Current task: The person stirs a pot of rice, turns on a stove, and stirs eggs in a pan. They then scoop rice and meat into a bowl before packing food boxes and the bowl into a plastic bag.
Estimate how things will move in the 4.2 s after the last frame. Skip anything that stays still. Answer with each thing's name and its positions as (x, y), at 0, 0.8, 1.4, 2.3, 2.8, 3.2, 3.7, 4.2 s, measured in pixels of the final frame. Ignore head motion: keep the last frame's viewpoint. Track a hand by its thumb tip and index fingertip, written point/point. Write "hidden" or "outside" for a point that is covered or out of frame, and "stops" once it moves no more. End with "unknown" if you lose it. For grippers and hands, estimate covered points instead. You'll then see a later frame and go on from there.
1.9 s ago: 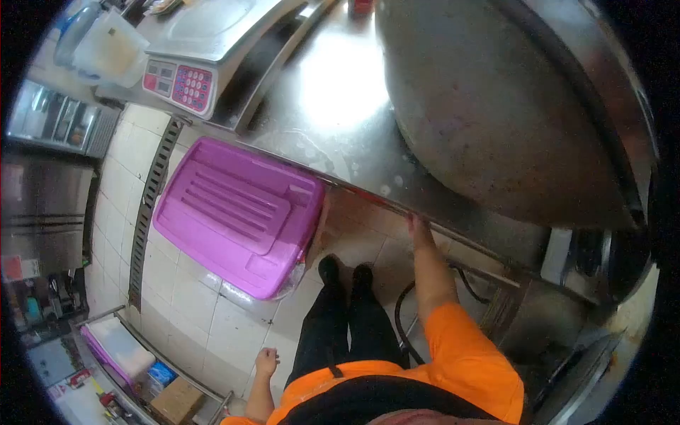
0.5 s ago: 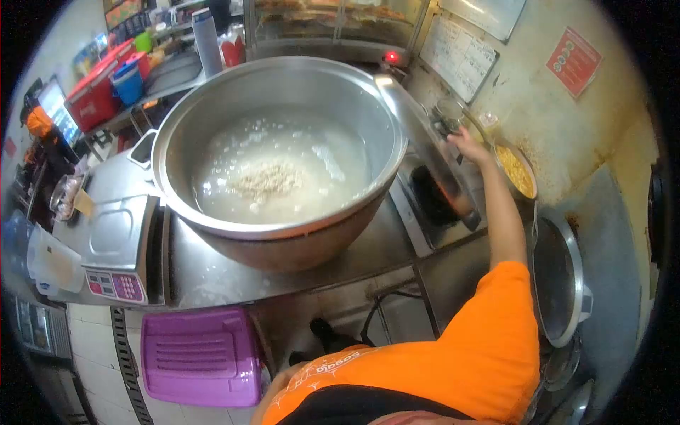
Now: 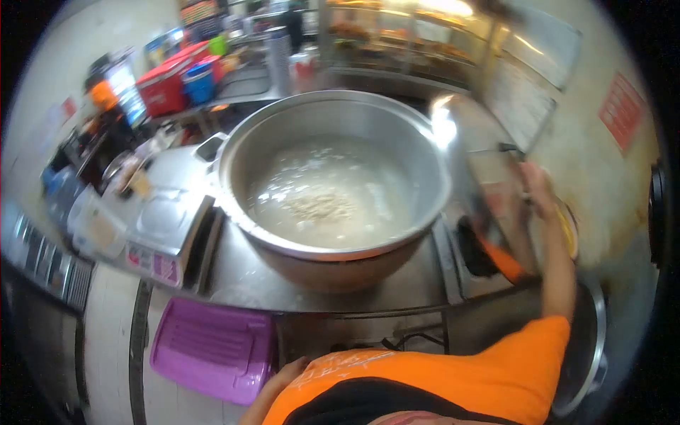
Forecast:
large steel pot lid with black handle: (491, 186) (293, 105) (96, 265) (193, 248) (207, 245) (199, 251) stops
purple storage bin lid: (212, 348) (212, 348) (212, 348) (212, 348) (212, 348) (212, 348) (213, 351) (217, 335)
left hand: (314, 370)/(313, 362) (276, 378)/(276, 382) (233, 418)/(240, 419) outside outside outside outside outside
right hand: (524, 165)/(520, 174) (344, 21)/(342, 16) (72, 236)/(83, 220) (186, 229)/(207, 235) (203, 227)/(217, 226) (202, 243)/(199, 220) (234, 408)/(232, 403) (212, 406)/(217, 403)

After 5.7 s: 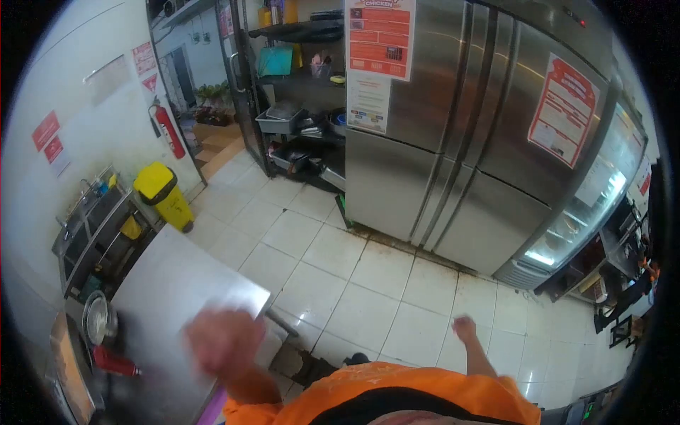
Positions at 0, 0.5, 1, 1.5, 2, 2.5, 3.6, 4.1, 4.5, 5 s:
pink plastic ladle: hidden (316, 61) (316, 61) (316, 61) (309, 54) (301, 63) (376, 307) outside hidden hidden
left hand: (247, 309)/(248, 309) (238, 121)/(243, 132) unknown
right hand: (450, 328)/(453, 327) (363, 172)/(364, 171) unknown

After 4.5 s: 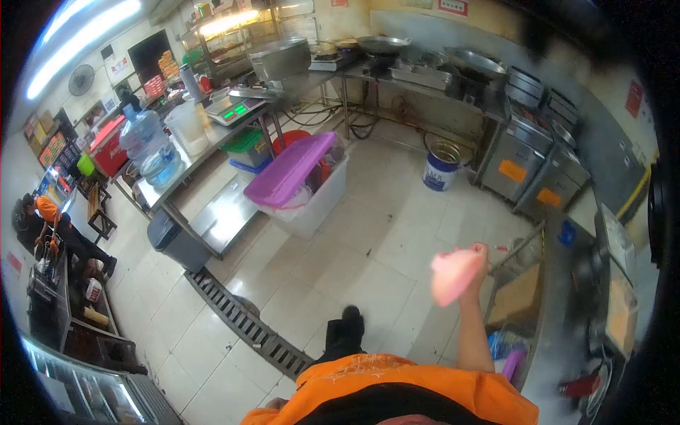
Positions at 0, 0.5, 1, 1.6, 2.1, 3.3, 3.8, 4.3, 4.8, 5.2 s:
pink plastic ladle: (455, 274) (493, 199) (422, 137) (385, 111) (338, 100) (324, 90) (289, 38) (280, 61) (262, 64) (280, 59)
purple storage bin lid: (290, 169) (290, 169) (290, 169) (290, 144) (276, 116) (289, 112) (294, 86) (294, 60) stops
left hand: (283, 390)/(280, 395) (324, 184)/(321, 191) (316, 174)/(320, 186) (293, 155)/(295, 162) (264, 130)/(263, 133) (314, 168)/(318, 176) (317, 153)/(316, 161) (318, 132)/(320, 136) (273, 81)/(271, 83) (261, 86)/(259, 90)
right hand: (462, 252)/(470, 250) (469, 210)/(471, 212) (423, 150)/(425, 151) (390, 117)/(391, 118) (346, 100)/(347, 101) (331, 83)/(335, 83) (298, 33)/(297, 33) (281, 52)/(282, 53) (267, 58)/(266, 59) (285, 52)/(284, 52)

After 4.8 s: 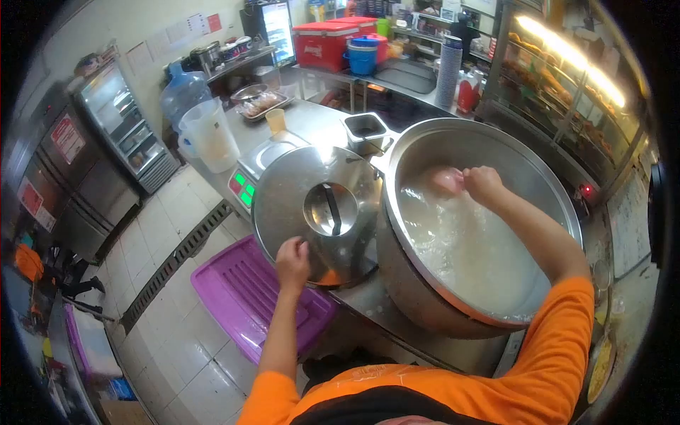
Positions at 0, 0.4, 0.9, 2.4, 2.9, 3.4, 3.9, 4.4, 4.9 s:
large steel pot lid with black handle: (322, 215) (321, 214) (303, 231) (205, 247) (255, 219) (350, 170) (470, 117) (500, 157) (495, 212)
pink plastic ladle: (449, 181) (440, 233) (461, 220) (522, 222) (534, 228) (549, 236) (569, 248) (597, 263) (632, 307)
left hand: (303, 245)/(298, 240) (343, 214)/(328, 213) (311, 227)/(299, 229) (171, 288)/(163, 285) unknown
right hand: (470, 183)/(471, 184) (471, 243)/(477, 240) (489, 215)/(493, 215) (534, 227)/(536, 224) unknown

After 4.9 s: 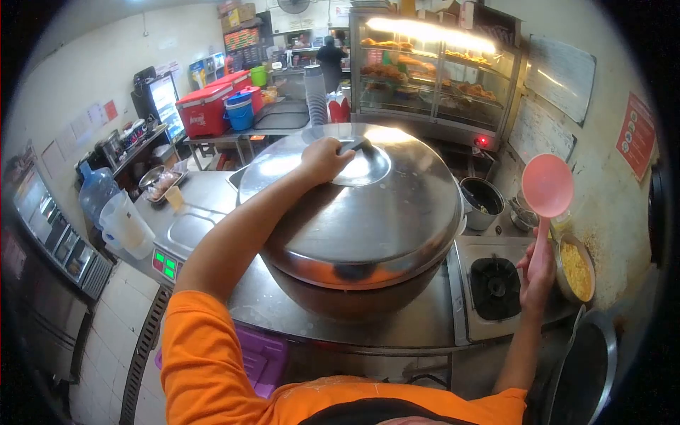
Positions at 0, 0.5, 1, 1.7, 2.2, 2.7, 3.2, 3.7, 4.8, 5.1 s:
large steel pot lid with black handle: (351, 202) (352, 206) (357, 184) stops
pink plastic ladle: (546, 202) (510, 218) (192, 290) (104, 223) hidden hidden hidden hidden hidden hidden
left hand: (353, 154)/(338, 158) (356, 166)/(354, 158) (180, 413)/(173, 407) outside outside (78, 341)/(79, 346) (98, 292)/(98, 298) (113, 241)/(113, 245) (190, 151)/(191, 153) (221, 142)/(224, 143)
right hand: (549, 244)/(536, 230) (509, 278)/(493, 252) (214, 312)/(213, 299) (108, 230)/(111, 218) (81, 216)/(84, 204) (131, 326)/(136, 329) (119, 265)/(120, 269) (130, 235)/(133, 237) (199, 162)/(201, 165) (223, 168)/(225, 171)

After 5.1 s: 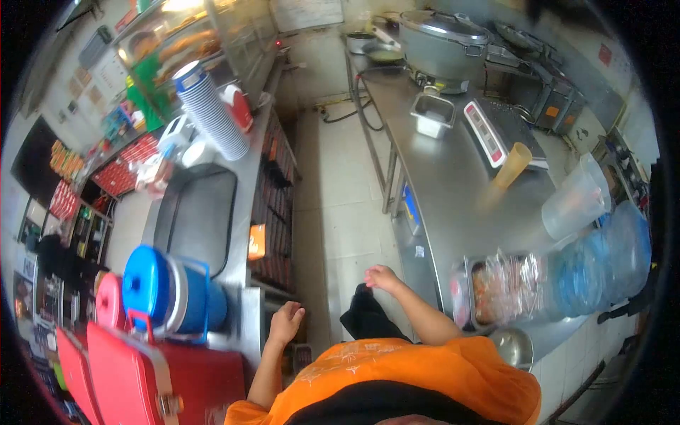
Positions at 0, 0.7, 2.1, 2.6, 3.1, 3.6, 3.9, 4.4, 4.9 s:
left hand: (302, 311)/(298, 308) (294, 191)/(290, 197) (321, 129)/(318, 133) (327, 144)/(327, 142) (326, 147)/(324, 146) (323, 148)/(321, 147) (320, 141)/(318, 144) (317, 100)/(314, 105) (320, 57)/(319, 60)
right hand: (367, 273)/(365, 275) (397, 93)/(388, 94) (423, 83)/(424, 89) (421, 86)/(425, 84) (418, 88)/(420, 89) (415, 91)/(418, 91) (401, 83)/(402, 82) (361, 30)/(362, 31) (364, 36)/(366, 34)

